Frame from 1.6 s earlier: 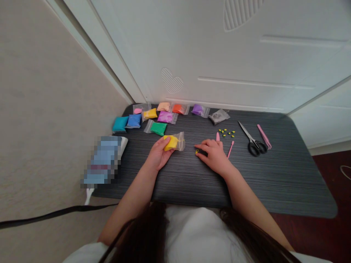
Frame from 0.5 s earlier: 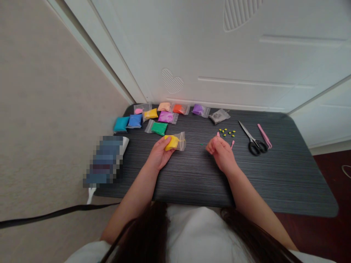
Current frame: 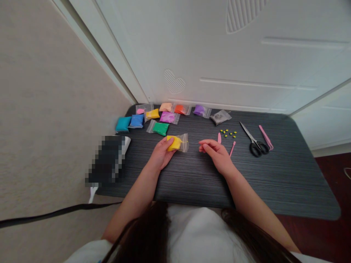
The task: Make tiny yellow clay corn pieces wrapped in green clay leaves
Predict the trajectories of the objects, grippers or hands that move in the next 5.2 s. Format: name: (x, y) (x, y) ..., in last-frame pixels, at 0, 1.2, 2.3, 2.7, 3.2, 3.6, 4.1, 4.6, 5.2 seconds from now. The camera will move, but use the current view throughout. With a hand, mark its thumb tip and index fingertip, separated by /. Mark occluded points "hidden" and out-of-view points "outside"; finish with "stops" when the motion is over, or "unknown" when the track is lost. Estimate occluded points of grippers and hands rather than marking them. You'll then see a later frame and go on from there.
zip bag of bright yellow clay: (177, 143) (183, 149) (178, 142) (179, 143) (183, 148) (187, 149) (188, 148) (186, 152) (188, 148)
left hand: (174, 139)/(176, 138) (182, 147)/(183, 144) (175, 139)/(176, 137) (177, 141)/(177, 138) (179, 146)/(178, 137) (136, 140)/(110, 142) (167, 140)/(170, 137) (181, 152)/(187, 149) (188, 156)/(187, 142)
right hand: (204, 146)/(199, 144) (196, 154)/(195, 151) (194, 155)/(193, 153) (193, 157)/(193, 148) (197, 154)/(194, 151) (198, 152)/(196, 151) (200, 151)/(198, 150) (199, 152)/(196, 150) (200, 149)/(194, 144)

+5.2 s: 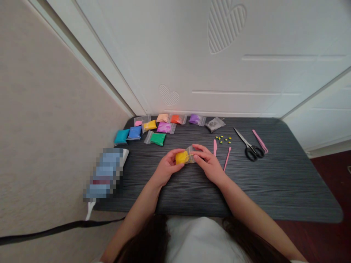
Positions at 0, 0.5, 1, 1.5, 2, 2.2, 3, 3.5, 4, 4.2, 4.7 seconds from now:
right hand: (195, 157)/(190, 153) (197, 155)/(193, 152) (196, 156)/(193, 155) (197, 156)/(192, 154) (198, 155)/(193, 151) (196, 157)/(193, 154) (196, 158)/(194, 154) (196, 157)/(197, 158) (196, 158)/(190, 155) (194, 161)/(187, 157) (195, 158)/(196, 149)

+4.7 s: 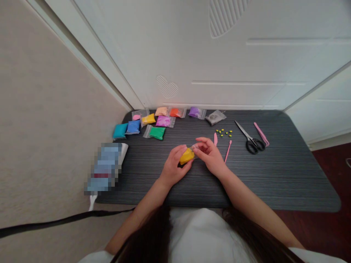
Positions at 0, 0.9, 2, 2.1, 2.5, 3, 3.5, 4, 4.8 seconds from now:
zip bag of bright yellow clay: (188, 155) (190, 153) (187, 150) (187, 150) (188, 151) (190, 153) (189, 154) (186, 149) (184, 148)
left hand: (190, 161)/(187, 148) (185, 157)/(185, 152) (180, 153)/(180, 149) (180, 153)/(180, 149) (181, 154)/(181, 149) (185, 156)/(185, 152) (183, 155)/(183, 151) (176, 148)/(177, 146) (173, 146)/(173, 147)
right hand: (195, 151)/(196, 142) (199, 146)/(198, 143) (197, 149)/(199, 137) (197, 148)/(196, 142) (197, 148)/(196, 149) (199, 147)/(198, 149) (198, 148)/(195, 144) (197, 148)/(197, 151) (197, 148)/(196, 151)

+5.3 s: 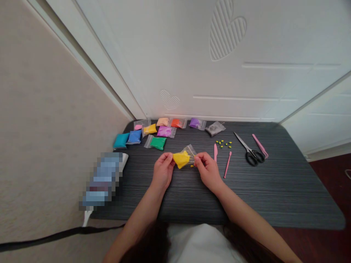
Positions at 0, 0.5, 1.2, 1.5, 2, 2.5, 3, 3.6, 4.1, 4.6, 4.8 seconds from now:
zip bag of bright yellow clay: (184, 158) (185, 161) (184, 161) (182, 162) (181, 162) (184, 160) (183, 160) (182, 163) (167, 151) (176, 153) (176, 149)
tiny piece of yellow clay: (192, 166) (192, 166) (192, 166) (192, 166) (192, 166) (192, 166) (192, 166) (192, 166) (192, 166) (197, 158) (198, 157)
left hand: (172, 155)/(173, 156) (176, 158)/(178, 156) (179, 160)/(180, 157) (178, 159)/(178, 158) (177, 158)/(177, 159) (181, 163)/(183, 160) (181, 163)/(181, 161) (184, 166)/(184, 161) (168, 152)/(167, 149) (177, 155)/(169, 144) (177, 152)/(173, 144)
right hand: (196, 159)/(195, 161) (197, 160)/(196, 163) (196, 161)/(194, 164) (194, 163)/(192, 165) (193, 164)/(191, 165) (197, 161)/(195, 163) (196, 162)/(194, 164) (195, 163)/(193, 164) (192, 167)/(190, 164) (199, 161)/(195, 157) (207, 155)/(203, 151)

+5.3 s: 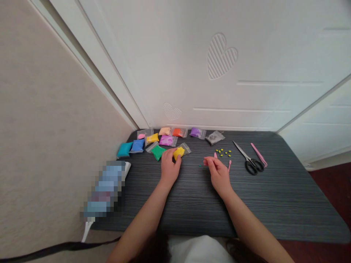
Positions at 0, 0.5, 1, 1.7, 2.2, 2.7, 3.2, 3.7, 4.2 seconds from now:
tiny piece of yellow clay: (201, 163) (204, 161) (210, 157) (208, 158) hidden hidden hidden hidden hidden
right hand: (209, 161)/(205, 160) (205, 163)/(201, 161) (213, 158)/(209, 155) (209, 160)/(207, 157) (209, 160)/(208, 164) (208, 160)/(205, 157) (210, 160)/(208, 166) (207, 161)/(204, 159) (207, 162)/(204, 161)

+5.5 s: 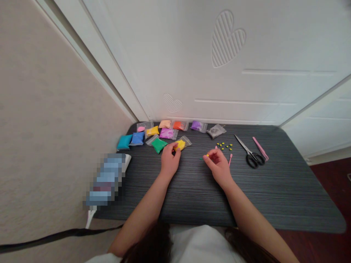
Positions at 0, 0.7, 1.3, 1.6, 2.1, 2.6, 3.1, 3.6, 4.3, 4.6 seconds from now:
right hand: (206, 157)/(208, 157) (206, 157)/(207, 159) (208, 156)/(209, 163) (207, 159)/(211, 161) (209, 156)/(207, 162) (207, 157)/(209, 158) (208, 156)/(208, 165) (208, 157)/(208, 163) (209, 157)/(210, 160) (208, 158)/(209, 159)

